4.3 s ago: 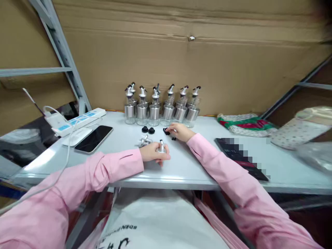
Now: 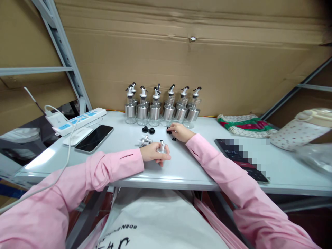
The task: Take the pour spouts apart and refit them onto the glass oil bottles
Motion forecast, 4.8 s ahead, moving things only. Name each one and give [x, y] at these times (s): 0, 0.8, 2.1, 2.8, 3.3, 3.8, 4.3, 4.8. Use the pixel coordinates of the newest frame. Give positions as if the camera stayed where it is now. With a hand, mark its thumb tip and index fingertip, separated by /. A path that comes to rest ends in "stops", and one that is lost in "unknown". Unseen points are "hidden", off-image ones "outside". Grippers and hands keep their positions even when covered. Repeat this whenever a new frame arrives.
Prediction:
silver pour spout: [162, 148] [162, 147] [161, 148] [161, 147] [158, 146] [158, 138] [157, 135] [156, 134]
small black nozzle tip: [162, 141] [163, 140] [172, 136] hidden hidden hidden hidden hidden
left hand: [175, 159]/[166, 156] [173, 159]/[166, 157] [174, 160]/[166, 156] [173, 160]/[164, 150] [169, 157]/[164, 149] [156, 141]/[161, 137] [149, 137]/[159, 131] [145, 135]/[158, 122]
right hand: [173, 131]/[165, 132] [161, 139]/[163, 142] [172, 136]/[174, 137] [166, 139]/[163, 138] [159, 140]/[165, 147] [161, 133]/[170, 145] [163, 129]/[166, 141] [159, 129]/[168, 138]

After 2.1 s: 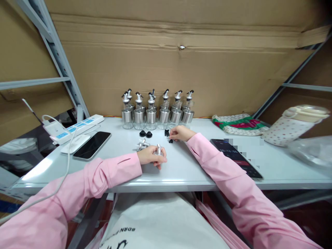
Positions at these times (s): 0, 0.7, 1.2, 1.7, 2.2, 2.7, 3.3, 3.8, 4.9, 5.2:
silver pour spout: [158, 151] [158, 150] [156, 150] [155, 142] [154, 138] [153, 137] [149, 135] [157, 129] stops
black rubber stopper: hidden hidden hidden hidden hidden hidden [145, 135] [153, 131] [138, 119] [136, 131]
left hand: [171, 162]/[163, 159] [170, 163]/[162, 153] [166, 160]/[161, 152] [153, 145]/[158, 140] [147, 141]/[156, 135] [143, 139]/[154, 126] [145, 139]/[147, 130] [151, 135]/[150, 129] [136, 120]/[136, 120] [134, 130]/[138, 128]
right hand: [169, 139]/[171, 139] [163, 142]/[160, 141] [156, 144]/[162, 150] [157, 136]/[167, 148] [159, 133]/[163, 144] [156, 132]/[165, 141] [153, 137]/[151, 136] [163, 129]/[158, 131] stops

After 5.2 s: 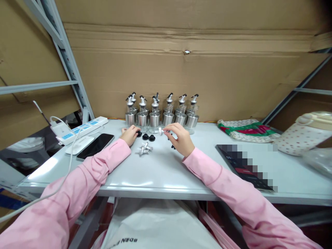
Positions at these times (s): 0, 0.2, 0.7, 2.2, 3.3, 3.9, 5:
silver pour spout: [161, 131] [160, 132] [156, 140] [152, 148] [148, 149] stops
black rubber stopper: [139, 133] [142, 134] [146, 134] hidden [143, 139] stops
glass oil bottle with steel sleeve: [155, 120] [155, 120] [155, 120] [155, 120] [155, 120] [163, 115] [163, 160]
silver pour spout: [155, 103] [155, 103] [155, 103] [155, 103] [155, 103] [184, 89] [161, 128]
black flip cap: [154, 98] [154, 98] [154, 98] [154, 98] [154, 98] [188, 81] [157, 121]
left hand: [137, 133]/[141, 131] [138, 134]/[143, 128] [145, 137]/[148, 136] [152, 138]/[155, 140] [179, 190]/[184, 168] [174, 169]/[175, 146] [170, 180]/[173, 166]
right hand: [165, 132]/[163, 132] [165, 133]/[162, 133] [161, 139]/[158, 140] [158, 146]/[152, 145] [156, 109]/[160, 103] [184, 92]/[182, 85] [164, 130]/[157, 131]

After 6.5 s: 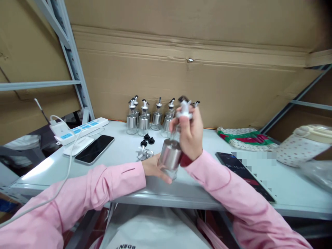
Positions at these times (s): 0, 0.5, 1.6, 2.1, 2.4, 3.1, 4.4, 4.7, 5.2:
glass oil bottle with steel sleeve: [171, 154] [157, 121] hidden hidden hidden hidden hidden hidden hidden
silver pour spout: [184, 111] [162, 96] [164, 147] [163, 146] [162, 149] [164, 155] [163, 157] [163, 160] [163, 161]
black flip cap: [183, 100] [160, 90] [159, 139] [158, 142] [158, 144] [164, 148] [165, 149] [173, 138] [175, 140]
left hand: [171, 185]/[177, 162] [173, 177]/[177, 166] [164, 154]/[173, 166] [166, 147]/[173, 167] [167, 147]/[169, 161] [171, 159]/[163, 166] [176, 168]/[163, 177] [177, 173]/[161, 172] [178, 174]/[161, 173]
right hand: [182, 114]/[176, 109] [157, 98]/[160, 95] [155, 153]/[168, 150] [163, 150]/[165, 151] [167, 150]/[164, 153] [164, 155]/[164, 149] [163, 154]/[167, 150] [177, 134]/[174, 141] [179, 142]/[175, 142]

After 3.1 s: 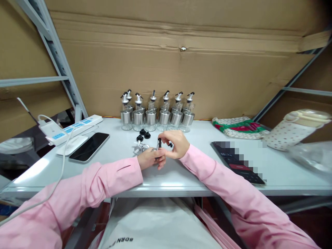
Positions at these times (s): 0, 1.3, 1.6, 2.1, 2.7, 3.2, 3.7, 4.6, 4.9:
black flip cap: [159, 141] [160, 142] [166, 132] [170, 134] stops
left hand: [166, 151]/[159, 160] [172, 160]/[160, 170] [172, 165]/[157, 165] [174, 165]/[157, 166] [173, 165]/[157, 166] [172, 162]/[157, 166] [171, 158]/[160, 163] [173, 161]/[161, 169] [173, 165]/[163, 167]
right hand: [159, 148]/[159, 142] [158, 148]/[162, 143] [171, 127]/[169, 134] [175, 135]/[171, 136] [176, 136]/[168, 129] [162, 139]/[159, 144] [158, 137]/[159, 142] [157, 140]/[169, 144] [157, 142]/[169, 146]

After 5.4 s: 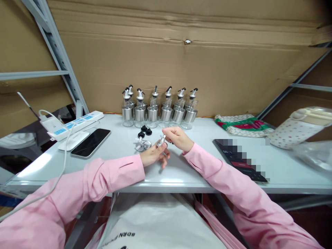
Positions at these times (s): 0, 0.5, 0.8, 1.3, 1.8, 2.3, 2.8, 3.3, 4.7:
small black nozzle tip: hidden hidden [165, 128] [173, 135] [175, 141] [173, 141] hidden hidden hidden
left hand: [167, 142]/[165, 148] [159, 132]/[162, 155] [164, 135]/[164, 155] stops
right hand: [161, 129]/[170, 139] [165, 126]/[170, 136] [166, 128]/[166, 127] [172, 139]/[174, 136] [178, 143]/[174, 141] [178, 143]/[172, 140] [174, 143]/[170, 141] [174, 144]/[169, 142] [168, 142]/[169, 143]

